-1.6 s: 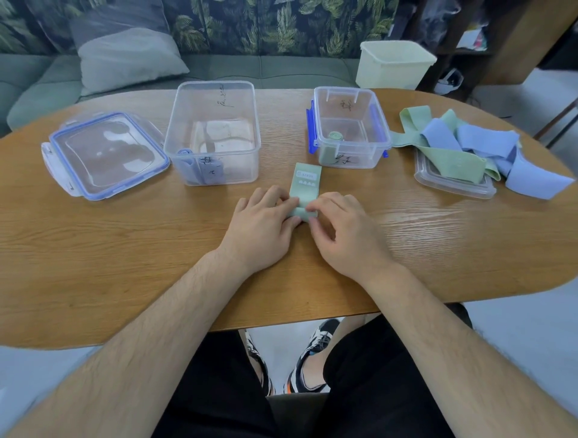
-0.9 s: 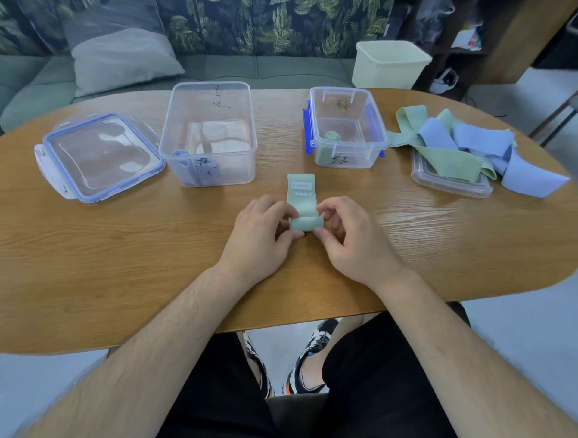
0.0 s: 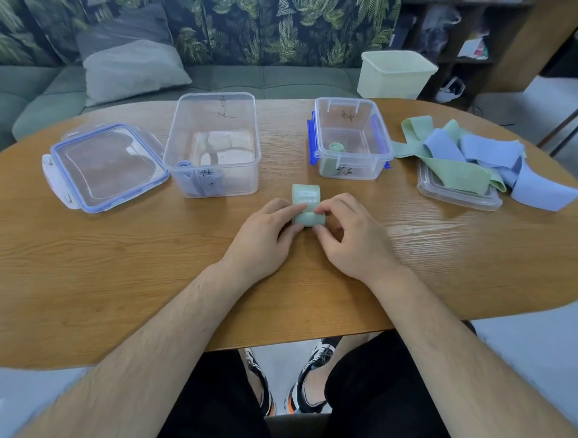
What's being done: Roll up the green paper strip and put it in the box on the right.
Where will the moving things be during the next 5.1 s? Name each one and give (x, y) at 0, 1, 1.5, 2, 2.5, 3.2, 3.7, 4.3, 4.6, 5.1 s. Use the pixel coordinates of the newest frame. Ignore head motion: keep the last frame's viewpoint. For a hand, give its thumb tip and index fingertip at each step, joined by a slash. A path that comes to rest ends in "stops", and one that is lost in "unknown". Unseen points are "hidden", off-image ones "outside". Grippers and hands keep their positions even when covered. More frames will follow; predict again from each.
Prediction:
green paper strip: (308, 207) (310, 196) (314, 210) (316, 208) (320, 211) (314, 208) (302, 202) (308, 212) (308, 217) (310, 212)
left hand: (299, 224)/(303, 204) (304, 201)/(297, 194) (315, 216)/(311, 193) (318, 213)/(293, 213) (300, 225)/(303, 209) (322, 219)/(316, 190) (310, 208)/(303, 185) (327, 223)/(318, 188) (333, 233)/(315, 199) (328, 224)/(316, 178)
right hand: (317, 226)/(317, 212) (314, 213)/(318, 195) (330, 191)/(329, 213) (298, 220)/(314, 196) (297, 224)/(318, 197) (313, 206)/(300, 196) (310, 200)/(305, 187) (319, 194)/(303, 203) (319, 196)/(303, 204) (317, 203)/(307, 202)

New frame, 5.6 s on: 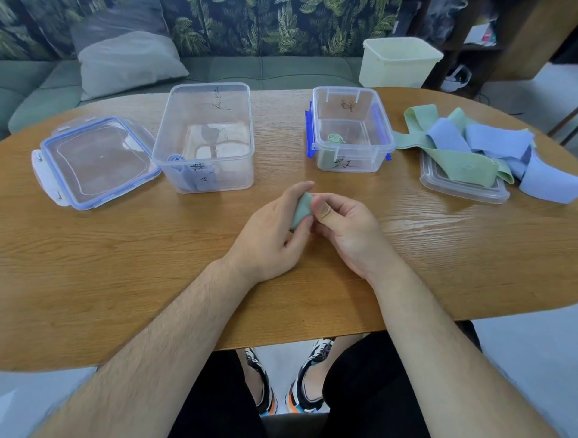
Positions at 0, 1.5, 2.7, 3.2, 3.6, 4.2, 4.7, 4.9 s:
green paper strip: (302, 210) (356, 136) (347, 147) stops
green paper strip: (331, 150) (331, 150) (331, 150) (331, 150) (328, 132) (327, 131) (331, 125) (333, 122)
left hand: (308, 217)/(308, 184) (352, 186)/(326, 143) (352, 185)/(326, 145) (352, 185)/(326, 145) (353, 185)/(326, 146) (354, 185)/(327, 145) (339, 126)/(335, 117) (337, 128)/(331, 131)
right hand: (313, 198)/(297, 201) (355, 137)/(357, 129) (348, 145)/(344, 146) (353, 124)/(349, 126) (334, 125)/(331, 128) (333, 128)/(320, 125) (343, 130)/(334, 131) (339, 138)/(339, 130)

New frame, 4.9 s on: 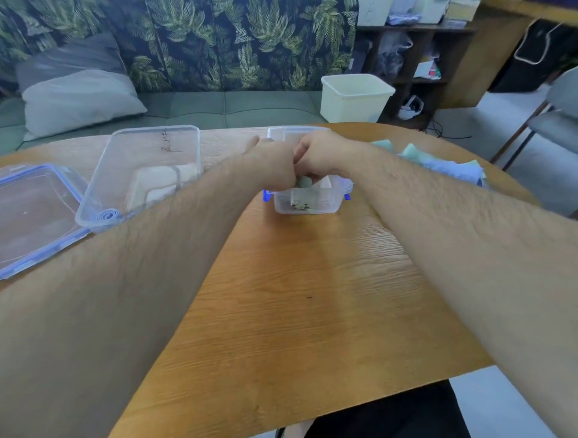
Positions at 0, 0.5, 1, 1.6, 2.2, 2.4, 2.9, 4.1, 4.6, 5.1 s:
green paper strip: (303, 191) (302, 195) (280, 198) stops
green paper strip: (286, 164) (292, 158) (281, 151) (285, 140) (218, 268) (217, 319) (230, 313) (229, 315) (226, 310) (227, 309)
left hand: (292, 170)/(287, 173) (285, 151)/(280, 153) (275, 148)/(275, 147) (275, 136)/(278, 131) (244, 253)/(240, 251) (238, 279)/(231, 266) (243, 281)/(230, 254) (249, 360)/(239, 347) (247, 351)/(243, 346) (248, 335)/(242, 334)
right hand: (295, 180)/(295, 171) (297, 186)/(305, 180) (281, 191)/(280, 183) (307, 158)/(304, 167) (243, 242)/(248, 238) (248, 270)/(243, 265) (255, 290)/(252, 280) (257, 354)/(264, 349) (256, 347)/(267, 340) (256, 334)/(262, 337)

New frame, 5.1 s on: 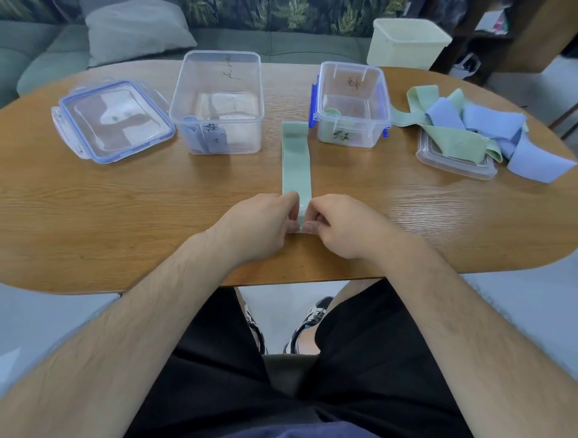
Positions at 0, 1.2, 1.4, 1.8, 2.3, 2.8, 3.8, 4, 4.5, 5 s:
green paper strip: (296, 176) (297, 173) (296, 172) (296, 169) (297, 169) (298, 170) (296, 169) (296, 167) (296, 164) (297, 159)
left hand: (296, 221)/(293, 218) (287, 214)/(289, 217) (286, 215)/(284, 222) (287, 215)/(284, 209) (288, 211)/(284, 210) (287, 209)/(284, 210) (288, 206)/(287, 206) (289, 209)/(288, 203) (289, 202)/(294, 185) (290, 182)/(285, 187)
right hand: (302, 221)/(307, 224) (309, 215)/(307, 216) (313, 216)/(310, 218) (312, 209)/(313, 215) (315, 216)/(309, 208) (314, 212)/(308, 208) (312, 202)/(307, 204) (313, 198)/(308, 198) (311, 199)/(307, 194) (305, 194)/(305, 185)

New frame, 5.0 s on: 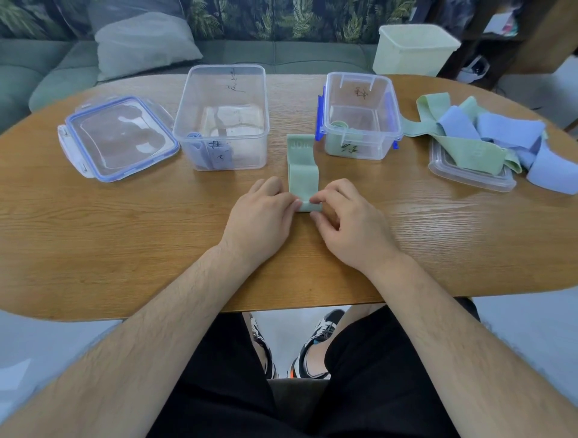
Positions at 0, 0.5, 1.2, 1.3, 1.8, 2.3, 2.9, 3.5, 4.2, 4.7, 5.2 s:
green paper strip: (303, 175) (308, 199) (307, 196) (307, 191) (307, 187) (308, 180) (310, 202) (311, 199) stops
left hand: (297, 199)/(292, 204) (301, 231)/(296, 227) (303, 225)/(298, 213) (302, 218)/(300, 210) (303, 215)/(296, 201) (305, 206)/(304, 187) (304, 218)/(298, 212) (307, 218)/(300, 202) (305, 218)/(301, 204) stops
right hand: (313, 212)/(313, 202) (320, 232)/(317, 226) (320, 212)/(318, 214) (319, 214)/(315, 204) (317, 213)/(315, 198) (314, 203)/(315, 189) (318, 219)/(320, 207) (339, 186)/(330, 185) (308, 189)/(311, 185) (309, 180)/(312, 183) (315, 176)/(313, 179)

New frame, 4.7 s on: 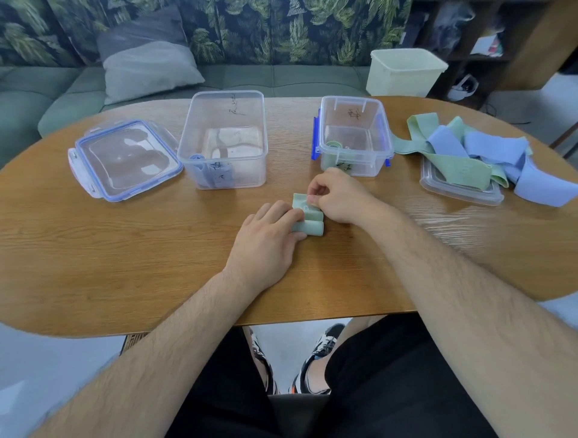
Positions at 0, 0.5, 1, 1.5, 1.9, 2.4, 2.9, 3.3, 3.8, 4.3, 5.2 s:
green paper strip: (308, 217) (307, 214) (308, 212) (307, 213) (307, 211) (307, 209) (309, 199) (316, 203) (306, 209) (316, 195) (377, 140)
left hand: (301, 233)/(299, 220) (300, 230)/(296, 220) (300, 221)/(295, 214) (300, 228)/(297, 216) (300, 227)/(299, 216) (303, 214)/(297, 209) (301, 209)/(298, 187) (309, 213)/(307, 199) (313, 219)/(310, 201) (322, 201)/(323, 184) (365, 161)/(361, 144)
right hand: (306, 197)/(309, 200) (311, 193)/(310, 196) (311, 196)/(311, 195) (318, 199)/(318, 193) (317, 209)/(321, 193) (314, 216)/(314, 210) (310, 208)/(313, 192) (311, 200)/(318, 206) (306, 204)/(305, 203) (317, 182)/(319, 180) (374, 146)/(377, 129)

